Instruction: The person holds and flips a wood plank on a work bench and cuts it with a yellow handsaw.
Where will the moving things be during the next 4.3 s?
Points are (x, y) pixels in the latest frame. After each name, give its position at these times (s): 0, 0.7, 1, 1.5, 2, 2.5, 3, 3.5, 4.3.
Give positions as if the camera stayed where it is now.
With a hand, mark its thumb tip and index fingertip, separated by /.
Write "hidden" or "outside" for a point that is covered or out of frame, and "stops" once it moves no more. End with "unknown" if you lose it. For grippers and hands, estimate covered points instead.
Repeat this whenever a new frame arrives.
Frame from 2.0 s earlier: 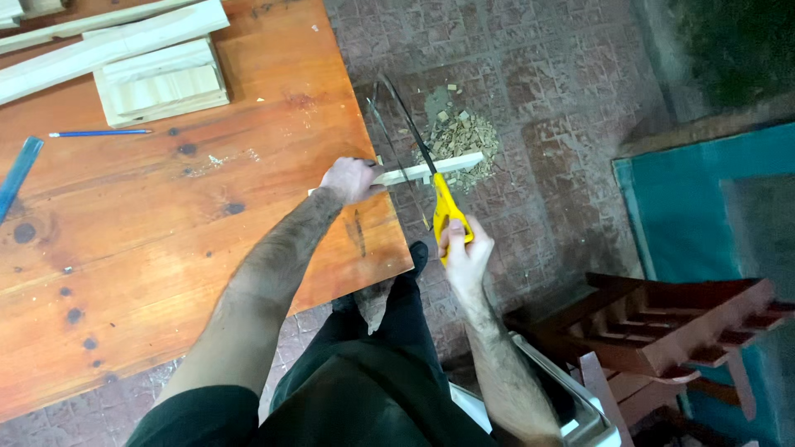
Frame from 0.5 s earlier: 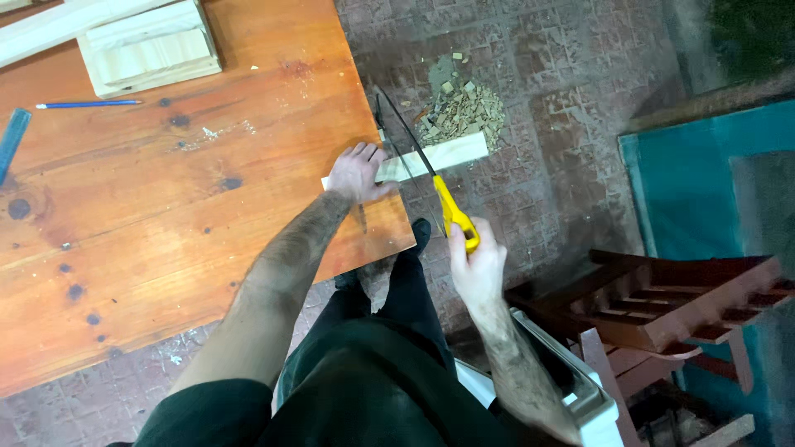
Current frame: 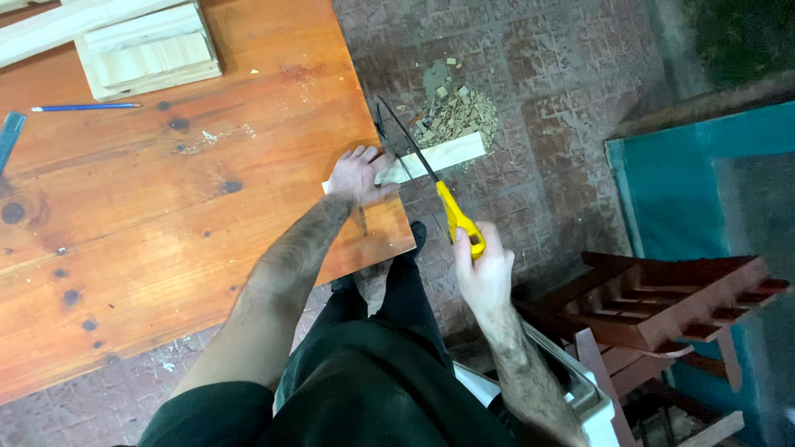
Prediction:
yellow-handled hacksaw: (439, 183) (435, 191) (429, 181) (415, 162) (402, 140) (404, 137) (402, 156) stops
left hand: (396, 188)/(385, 164) (395, 188)/(392, 163) (394, 188)/(390, 162) (403, 198)/(395, 175) (401, 196)/(398, 173) (399, 191)/(390, 172) (397, 193)/(383, 179) (397, 193)/(385, 170) (393, 190)/(374, 172)
right hand: (461, 232)/(467, 232) (450, 239)/(457, 239) (442, 225)/(451, 229) (420, 192)/(436, 191) (396, 159)/(402, 147) (406, 161)/(412, 147) (405, 187)/(409, 172) (422, 191)/(423, 175) (422, 189)/(422, 168)

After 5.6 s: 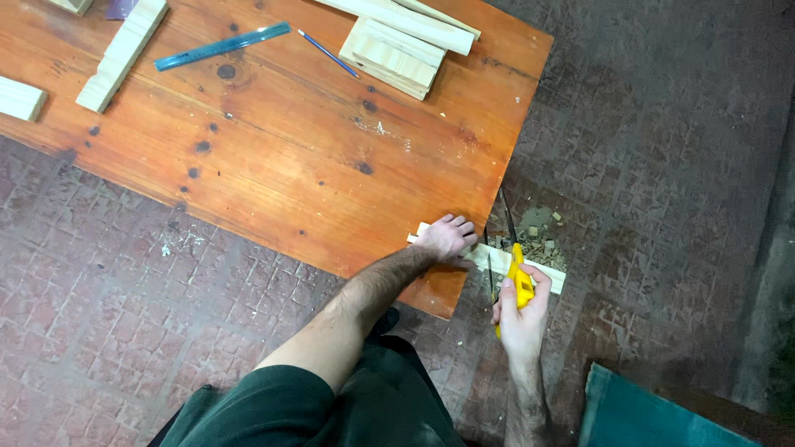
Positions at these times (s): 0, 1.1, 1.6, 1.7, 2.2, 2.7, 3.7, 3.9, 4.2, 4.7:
yellow-handled hacksaw: (514, 247) (530, 254) (537, 271) (540, 265) (524, 224) (524, 225) (534, 246) (533, 244) (534, 244) (525, 241)
right hand: (510, 281)/(521, 268) (528, 294)/(532, 285) (532, 312)/(540, 299) (537, 300)/(544, 287) (527, 234)/(528, 230) (537, 234)/(522, 228) (548, 276)/(527, 265) (545, 273)/(526, 260) (536, 272)/(528, 262) (525, 271)/(516, 260)

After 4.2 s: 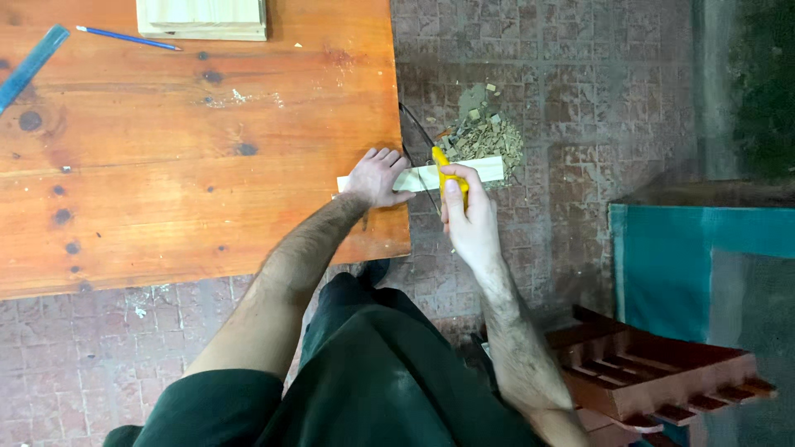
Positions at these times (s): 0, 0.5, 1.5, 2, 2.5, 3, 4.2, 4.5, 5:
yellow-handled hacksaw: (437, 154) (432, 152) (438, 161) (441, 163) (441, 161) (442, 161) (443, 158) (451, 177) (444, 164)
right hand: (451, 182)/(441, 174) (444, 184)/(433, 176) (454, 191)/(441, 182) (458, 192)/(445, 184) (456, 192)/(444, 184) (455, 194)/(443, 185) (455, 187)/(443, 175) (468, 211)/(455, 199) (443, 189)/(446, 181)

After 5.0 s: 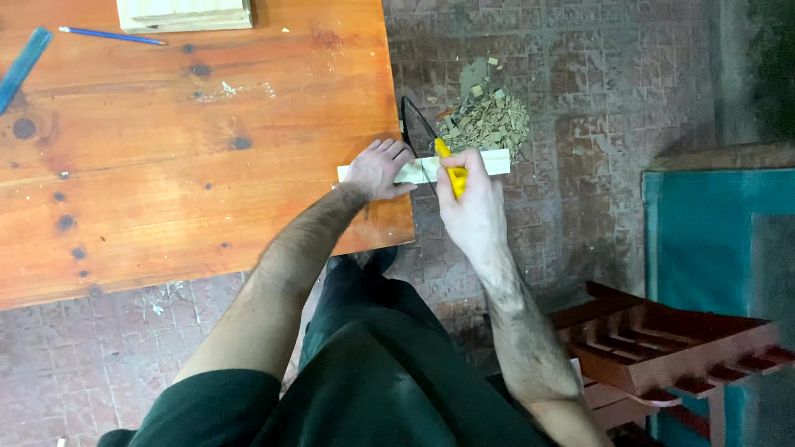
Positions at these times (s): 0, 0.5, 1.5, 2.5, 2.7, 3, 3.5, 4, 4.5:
yellow-handled hacksaw: (441, 147) (437, 131) (434, 135) (436, 161) (433, 163) (437, 172) (432, 137) (428, 134) (439, 160)
left hand: (414, 188)/(408, 160) (416, 189)/(406, 160) (415, 187)/(403, 162) (414, 190)/(407, 164) (406, 192)/(401, 168) (407, 196)/(399, 169) (407, 203)/(400, 173) (404, 196)/(400, 170) (399, 198)/(395, 175)
right hand: (442, 173)/(444, 164) (434, 150)/(440, 139) (451, 160)/(433, 169) (464, 209)/(490, 165) (455, 204)/(442, 188) (437, 195)/(434, 185) (439, 141)/(426, 143) (429, 146)/(418, 152) (446, 178)/(433, 187)

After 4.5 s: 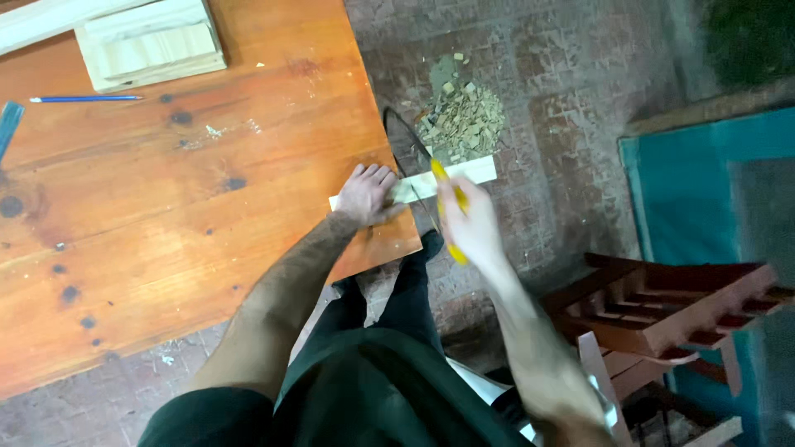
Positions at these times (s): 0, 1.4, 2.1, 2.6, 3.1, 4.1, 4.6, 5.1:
yellow-handled hacksaw: (436, 169) (443, 191) (420, 141) (419, 146) (442, 179) (441, 180) (414, 134) (410, 146)
right hand: (446, 186)/(434, 196) (452, 224)/(442, 231) (422, 156)/(417, 161) (424, 165)/(417, 170) (444, 199)/(435, 203) (445, 206)/(438, 216) (412, 138)/(409, 150) (400, 144)/(392, 148)

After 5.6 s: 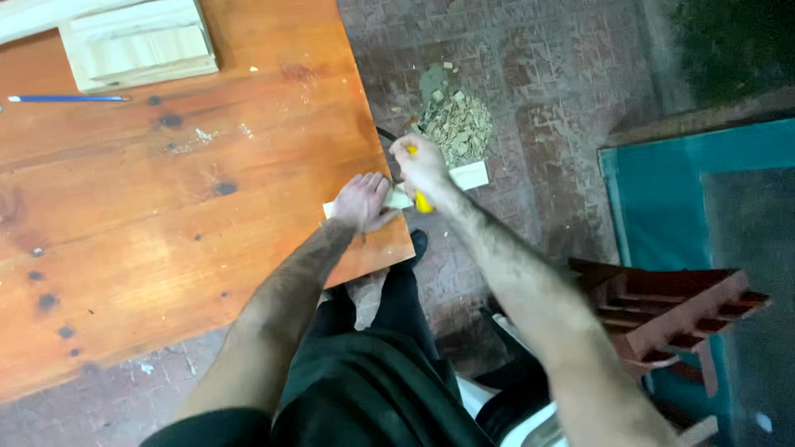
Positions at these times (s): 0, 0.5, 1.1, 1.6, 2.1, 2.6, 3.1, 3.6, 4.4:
yellow-handled hacksaw: (407, 149) (411, 162) (427, 169) (426, 163) (421, 180) (422, 184) (426, 178) (418, 157) (427, 174)
right hand: (396, 145)/(391, 146) (437, 191)/(426, 183) (457, 183)/(440, 210) (455, 178)/(438, 214) (443, 212)/(430, 237) (451, 214)/(433, 238) (458, 210)/(439, 230) (452, 176)/(429, 199) (455, 215)/(438, 227)

